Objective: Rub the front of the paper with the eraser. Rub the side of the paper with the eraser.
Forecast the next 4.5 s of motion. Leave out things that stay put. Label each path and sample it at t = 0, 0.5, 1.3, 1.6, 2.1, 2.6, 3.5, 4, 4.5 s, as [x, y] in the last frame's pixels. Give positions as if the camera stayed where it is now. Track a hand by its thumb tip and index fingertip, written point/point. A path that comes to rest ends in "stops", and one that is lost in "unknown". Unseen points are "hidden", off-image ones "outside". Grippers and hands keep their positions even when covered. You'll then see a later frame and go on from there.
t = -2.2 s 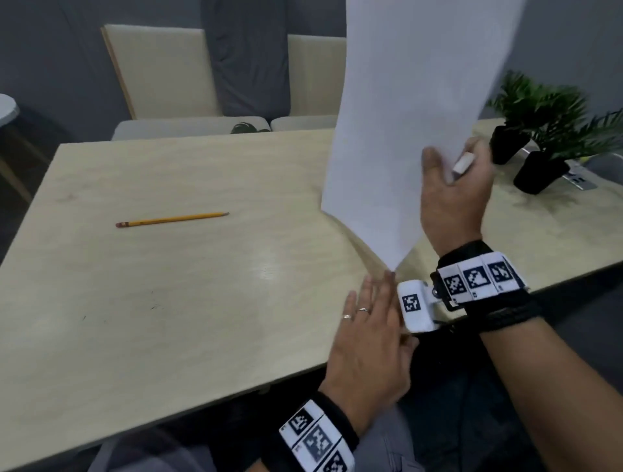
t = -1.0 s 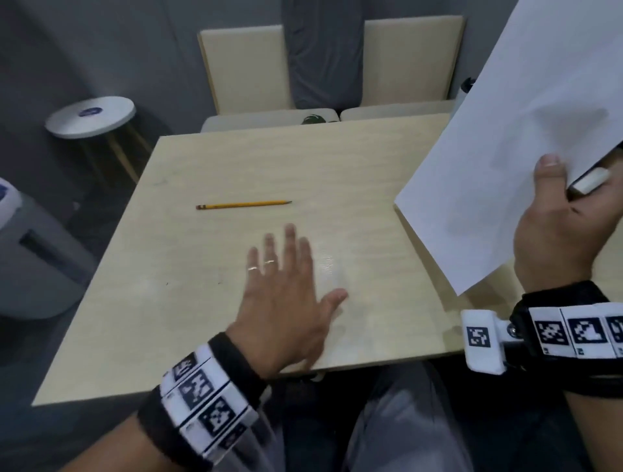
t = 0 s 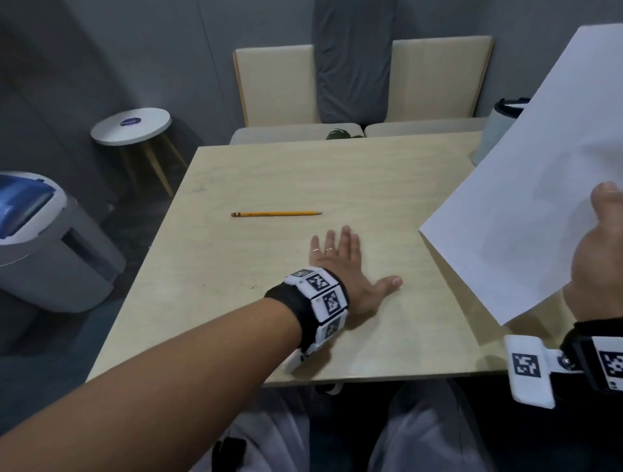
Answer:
white sheet of paper: [545, 180] [500, 191] [458, 277] [430, 274] [421, 278] [416, 281] stops
small white eraser: [613, 221] [584, 230] [558, 313] [518, 298] [403, 315] [382, 326] [421, 312] [399, 329] [409, 320]
left hand: [395, 280]/[353, 234] [346, 306]/[304, 250] [388, 397]/[381, 342] [357, 358]/[346, 339] [381, 363]/[354, 314] [367, 377]/[351, 296] [374, 375]/[349, 294] [349, 347]/[356, 290] [389, 365]/[360, 296]
right hand: [618, 205]/[606, 219] [543, 214]/[554, 219] [501, 302]/[539, 300] [509, 304]/[513, 302] [395, 321]/[393, 321] [372, 332]/[374, 342] [412, 312]/[413, 317] [388, 339]/[392, 345] [397, 327]/[400, 327]

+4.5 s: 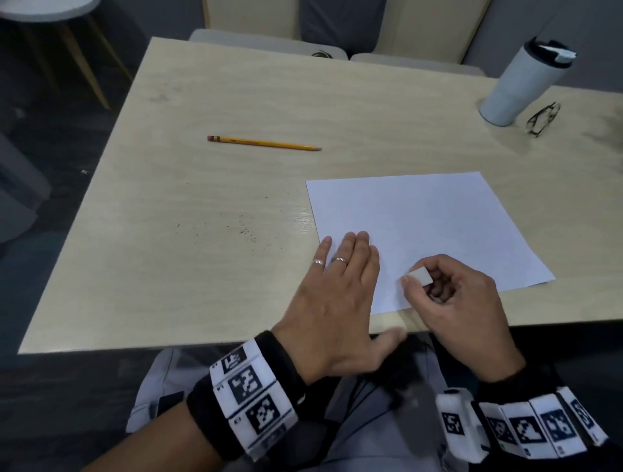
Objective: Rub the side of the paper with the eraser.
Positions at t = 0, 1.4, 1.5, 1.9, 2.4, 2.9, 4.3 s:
small white eraser: [420, 277] [398, 270] [392, 273] [392, 275] [428, 266] [400, 275] [415, 283]
left hand: [398, 322]/[366, 248] [380, 318]/[397, 232] [377, 319]/[397, 231] [374, 320]/[398, 232] [376, 322]/[397, 231] [377, 320]/[398, 229] [412, 334]/[389, 248]
right hand: [404, 283]/[410, 284] [386, 276]/[397, 282] [380, 282]/[391, 291] [382, 284]/[396, 294] [416, 268]/[425, 280] [386, 284]/[404, 297] [401, 290]/[410, 300]

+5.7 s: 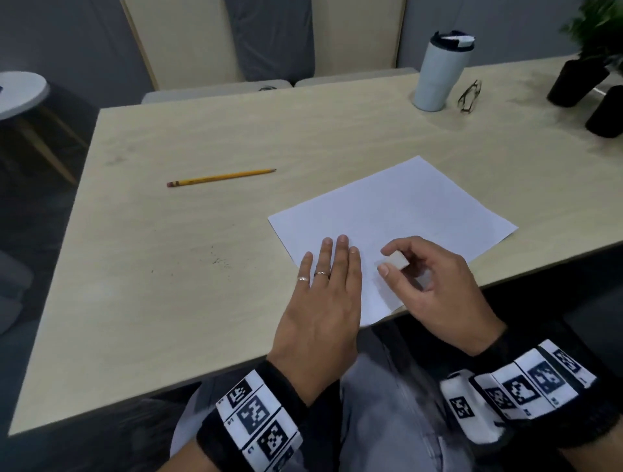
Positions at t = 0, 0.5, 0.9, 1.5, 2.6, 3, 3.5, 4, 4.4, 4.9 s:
white sheet of paper: [389, 230] [389, 230] [389, 230] [389, 230] [369, 214] stops
small white eraser: [395, 261] [397, 256] [405, 261] [401, 259] [389, 259] [390, 255] [411, 245] [403, 257] [415, 246] [405, 252]
left hand: [346, 311]/[350, 244] [352, 319]/[350, 245] [359, 312]/[351, 241] [339, 306]/[339, 244] [362, 311]/[334, 234] [377, 329]/[353, 243] [369, 322]/[354, 237] [374, 322]/[354, 237] [390, 282]/[359, 238] [385, 284]/[364, 240]
right hand: [382, 267]/[383, 258] [387, 266]/[389, 250] [394, 265]/[395, 263] [391, 261]/[391, 262] [380, 267]/[378, 268] [379, 265]/[383, 252] [400, 250]/[399, 250] [391, 264]/[390, 262] [404, 253]/[404, 251] [394, 261]/[393, 264]

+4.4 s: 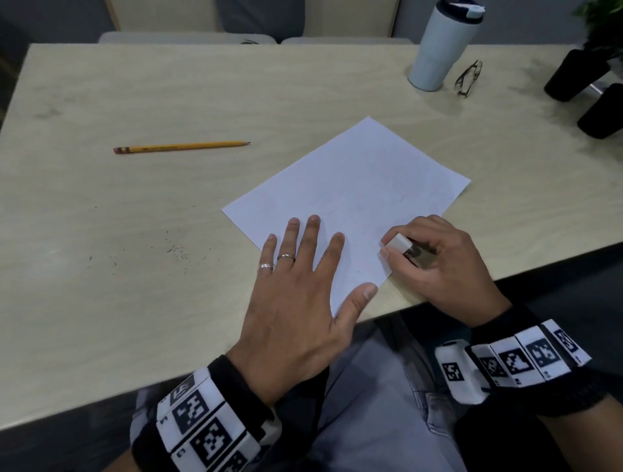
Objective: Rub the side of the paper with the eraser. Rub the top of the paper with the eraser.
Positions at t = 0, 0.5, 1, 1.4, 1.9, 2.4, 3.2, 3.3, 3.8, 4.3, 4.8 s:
small white eraser: [399, 244] [388, 251] [390, 239] [385, 237] [382, 240] [367, 252] [388, 238] [388, 238] [383, 238] [379, 247] [404, 230]
left hand: [369, 286]/[339, 232] [364, 286]/[344, 234] [364, 286]/[347, 234] [368, 287]/[349, 232] [370, 289]/[344, 229] [370, 288]/[332, 227] [363, 287]/[337, 230] [363, 290]/[336, 234] [364, 302]/[334, 244] [366, 292]/[337, 240] [375, 288]/[345, 219]
right hand: [386, 251]/[386, 249] [375, 260]/[373, 263] [376, 243]/[377, 243] [372, 239]/[372, 241] [368, 247]/[370, 241] [355, 255]/[356, 250] [376, 243]/[377, 240] [373, 242]/[376, 241] [374, 240]/[371, 238] [368, 253]/[364, 247] [394, 238]/[399, 244]

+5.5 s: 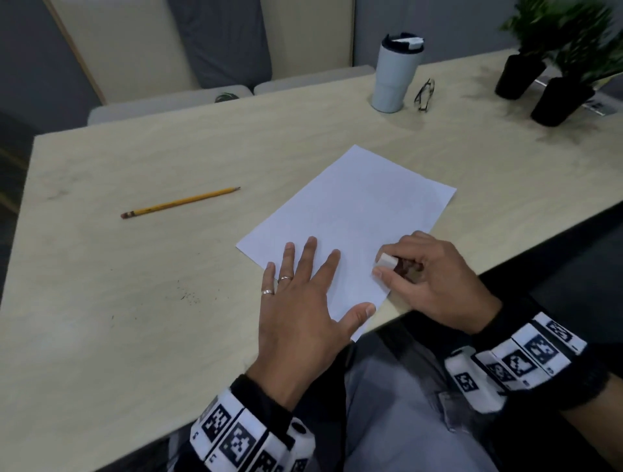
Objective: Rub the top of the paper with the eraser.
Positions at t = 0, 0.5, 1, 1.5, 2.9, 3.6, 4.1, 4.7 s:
small white eraser: [386, 262] [403, 237] [394, 260] [383, 251] [387, 267] [397, 266] [394, 249] [398, 244]
left hand: [373, 298]/[336, 241] [372, 298]/[335, 241] [373, 300]/[336, 242] [373, 301]/[335, 242] [370, 298]/[342, 241] [370, 296]/[342, 241] [371, 298]/[343, 241] [368, 302]/[342, 257]
right hand: [378, 271]/[384, 272] [395, 246]/[403, 248] [383, 273]/[389, 271] [371, 260]/[380, 264] [378, 277]/[386, 281] [389, 277]/[397, 284] [384, 254]/[396, 264] [387, 245]/[393, 246]

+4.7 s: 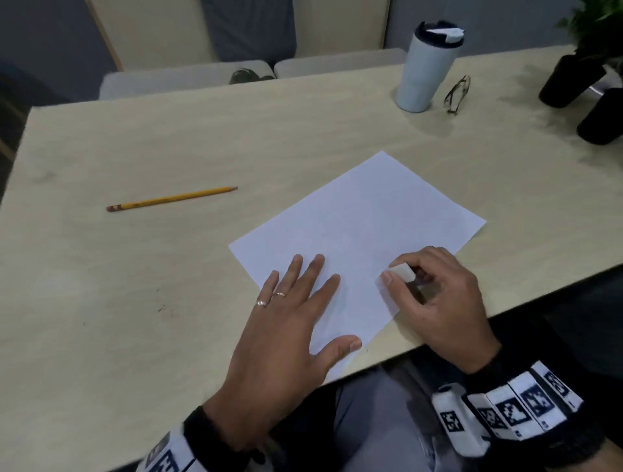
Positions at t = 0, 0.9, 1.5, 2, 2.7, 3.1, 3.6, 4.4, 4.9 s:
white sheet of paper: [356, 247] [356, 247] [356, 247] [356, 247] [356, 247] [356, 247] [380, 227] [394, 223] [394, 223]
small white eraser: [401, 273] [410, 267] [391, 259] [375, 287] [360, 292] [384, 270] [414, 231] [423, 231] [436, 225]
left hand: [358, 339]/[338, 280] [357, 339]/[336, 277] [357, 336]/[338, 272] [364, 339]/[341, 269] [366, 337]/[340, 264] [364, 334]/[338, 262] [422, 318]/[395, 264] [324, 372]/[269, 308] [360, 349]/[290, 280]
right hand: [389, 273]/[395, 275] [398, 266]/[401, 261] [380, 263]/[378, 252] [364, 295]/[366, 290] [345, 304]/[347, 300] [370, 275]/[371, 275] [401, 226]/[403, 232] [411, 227]/[415, 234] [419, 216]/[418, 224]

